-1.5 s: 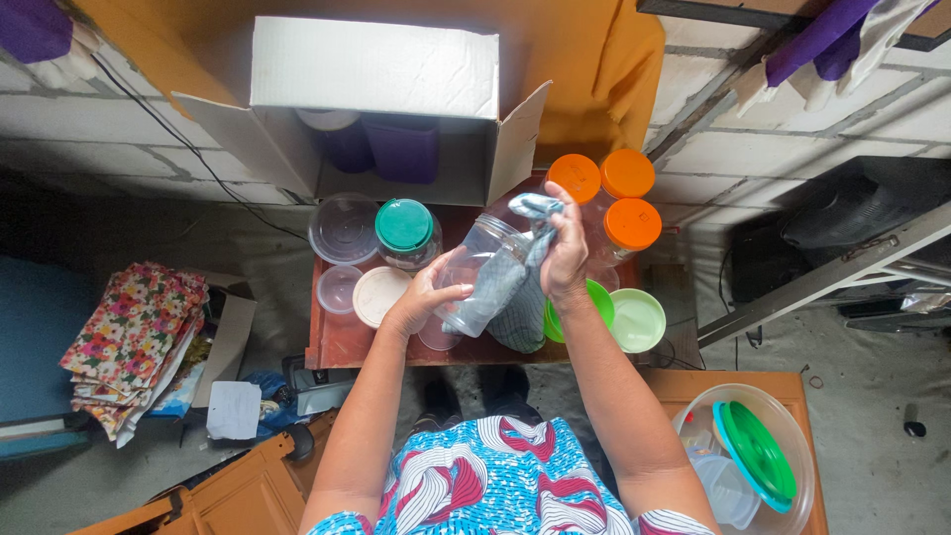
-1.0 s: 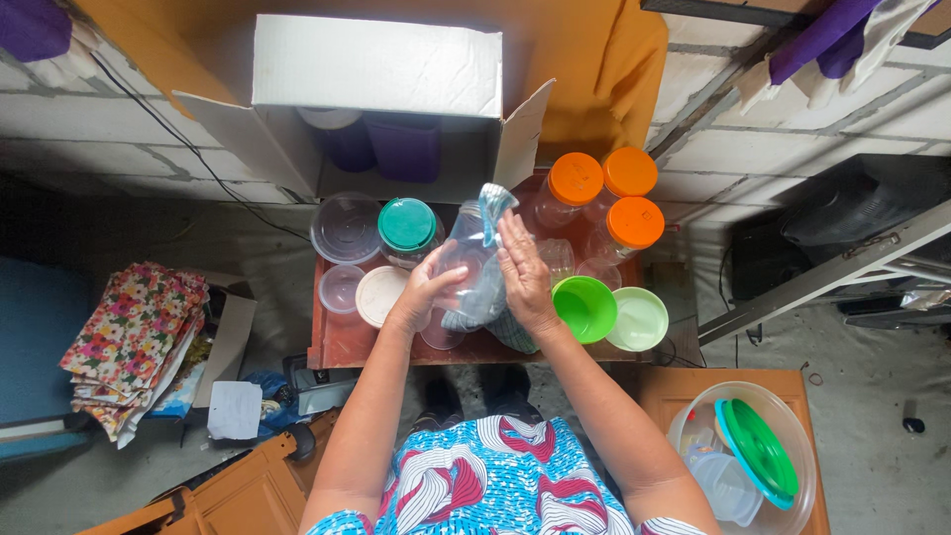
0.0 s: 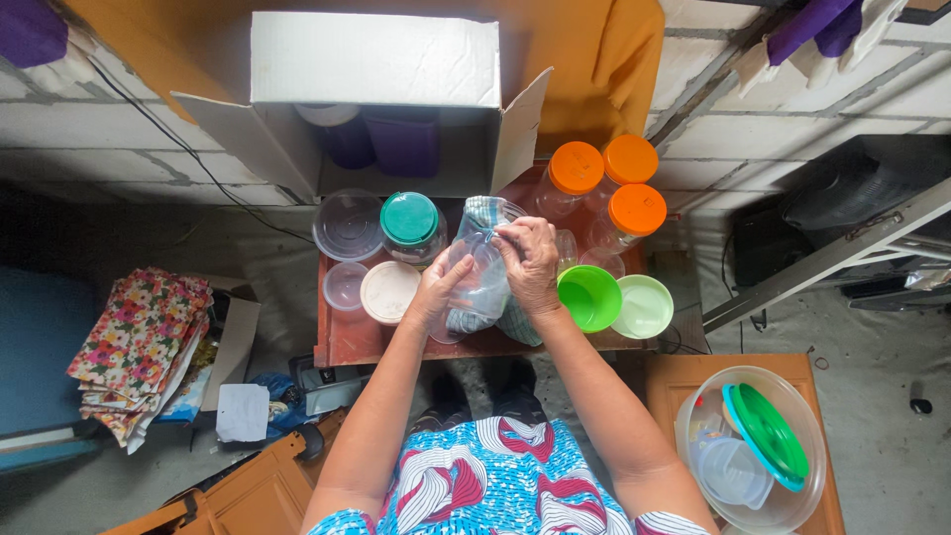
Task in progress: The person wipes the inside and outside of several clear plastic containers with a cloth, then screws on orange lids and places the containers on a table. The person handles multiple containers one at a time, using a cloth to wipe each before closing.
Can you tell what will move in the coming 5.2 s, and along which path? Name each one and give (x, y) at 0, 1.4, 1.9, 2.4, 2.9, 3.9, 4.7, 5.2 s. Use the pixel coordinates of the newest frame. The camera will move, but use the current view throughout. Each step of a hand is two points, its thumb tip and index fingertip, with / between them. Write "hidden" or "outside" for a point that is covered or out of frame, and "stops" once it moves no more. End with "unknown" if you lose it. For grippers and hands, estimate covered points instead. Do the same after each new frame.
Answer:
clear plastic jar without lid: (478, 273) (481, 277) (489, 274) (488, 286) (495, 281) (459, 250) (472, 253) (462, 251)
blue-grey checked cloth: (496, 276) (519, 298) (516, 296) (517, 301) (511, 300) (481, 299) stops
left hand: (468, 260)/(468, 242) (477, 290)/(471, 246) (471, 284)/(458, 234) (494, 324)/(479, 238) (496, 295)/(470, 236) (443, 244)/(432, 216) (471, 258)/(441, 219) (451, 252)/(435, 216)
right hand: (494, 240)/(498, 228) (513, 225)/(520, 233) (524, 226)/(532, 233) (505, 240)/(515, 242) (549, 230)/(531, 223) (492, 266)/(501, 232) (511, 247)/(516, 217) (498, 258)/(508, 228)

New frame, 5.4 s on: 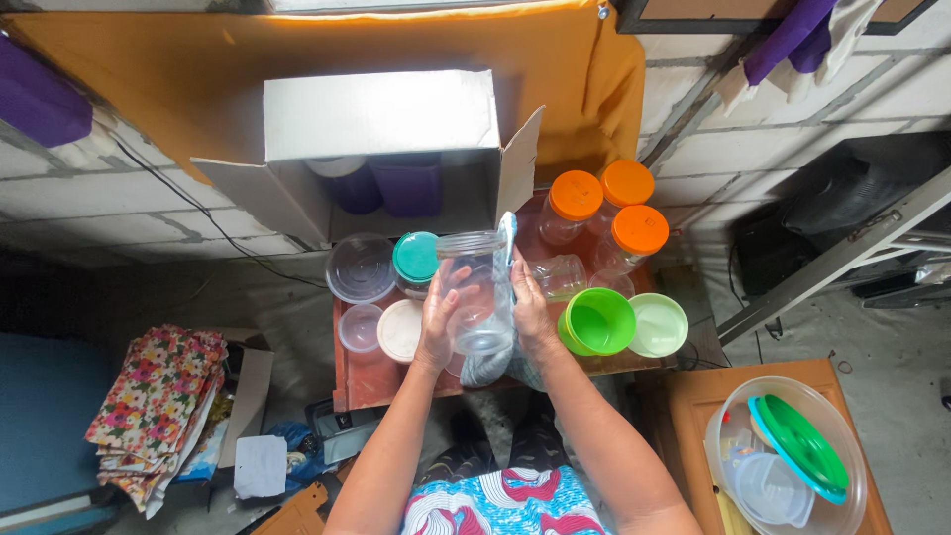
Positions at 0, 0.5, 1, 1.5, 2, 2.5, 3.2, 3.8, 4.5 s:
clear plastic jar without lid: (475, 291) (481, 295) (481, 290) (496, 314) (499, 323) (497, 319) (477, 286) (480, 280) (457, 251)
blue-grey checked cloth: (493, 333) (500, 338) (497, 335) (527, 333) (536, 338) (529, 339) (499, 333) stops
left hand: (452, 296)/(448, 261) (451, 296)/(451, 260) (474, 290)/(454, 256) (485, 303)/(481, 271) (471, 307)/(495, 283) (483, 316)/(482, 278) (454, 292)/(452, 258) (481, 301)/(443, 255) (469, 284)/(412, 239)
right hand: (520, 262)/(505, 244) (527, 264)/(511, 246) (511, 286)/(522, 255) (529, 263)/(522, 267) (542, 264)/(533, 266) (539, 266)/(526, 263) (523, 274)/(506, 264) (526, 276)/(513, 261) (516, 291)/(498, 287)

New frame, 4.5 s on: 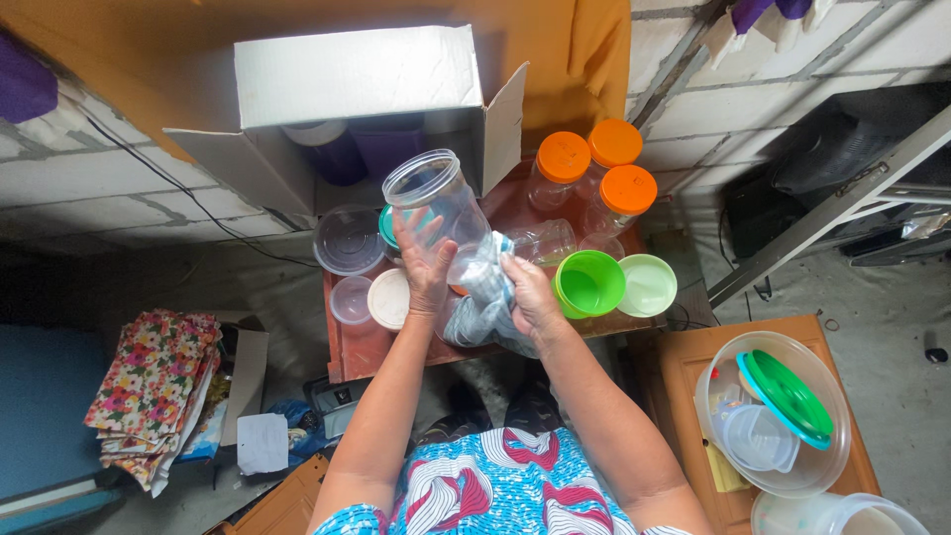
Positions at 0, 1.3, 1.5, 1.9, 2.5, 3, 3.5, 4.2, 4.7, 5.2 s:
clear plastic jar without lid: (441, 214) (490, 284) (496, 279) (487, 277) (457, 270) (485, 260) (538, 213) (534, 195) (521, 197) (515, 200)
blue-grey checked cloth: (484, 300) (525, 298) (523, 298) (519, 295) (505, 299) stops
left hand: (455, 246)/(396, 205) (478, 286)/(477, 245) (497, 301)/(479, 236) (477, 303)/(476, 241) (457, 301)/(427, 239) (481, 304)/(455, 232) (517, 235)/(502, 189) (516, 203)/(505, 184) (507, 213)/(496, 203) (481, 246)/(467, 229)
right hand: (503, 254)/(485, 251) (514, 230)/(526, 244) (518, 227)/(529, 242) (524, 225)/(527, 243) (500, 243)/(503, 235) (532, 231)/(515, 238) (569, 205)/(564, 192) (558, 192)/(556, 182) (544, 204)/(549, 194) (540, 227)/(546, 215)

